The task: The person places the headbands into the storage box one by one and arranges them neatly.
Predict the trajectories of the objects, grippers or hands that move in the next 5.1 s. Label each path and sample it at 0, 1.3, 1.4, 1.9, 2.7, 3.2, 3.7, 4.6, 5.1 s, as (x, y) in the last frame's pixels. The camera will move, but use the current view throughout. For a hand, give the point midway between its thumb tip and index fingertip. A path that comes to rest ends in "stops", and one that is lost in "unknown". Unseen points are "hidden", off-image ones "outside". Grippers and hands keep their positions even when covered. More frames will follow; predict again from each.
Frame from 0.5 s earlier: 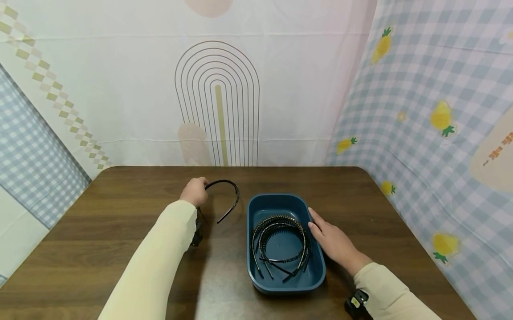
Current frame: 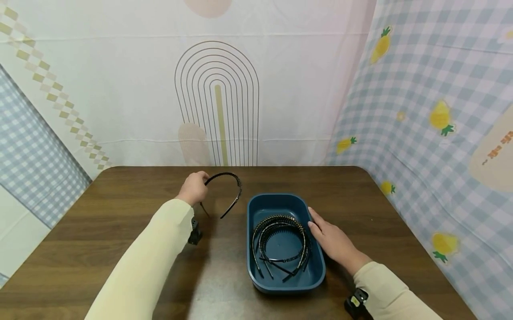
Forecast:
black headband: (228, 174) (242, 172) (244, 172) (253, 177) (274, 193) (281, 198) (284, 205) (286, 213) (287, 217)
left hand: (207, 182) (219, 181) (220, 181) (229, 185) (251, 200) (259, 204) (264, 209) (271, 213) (274, 213)

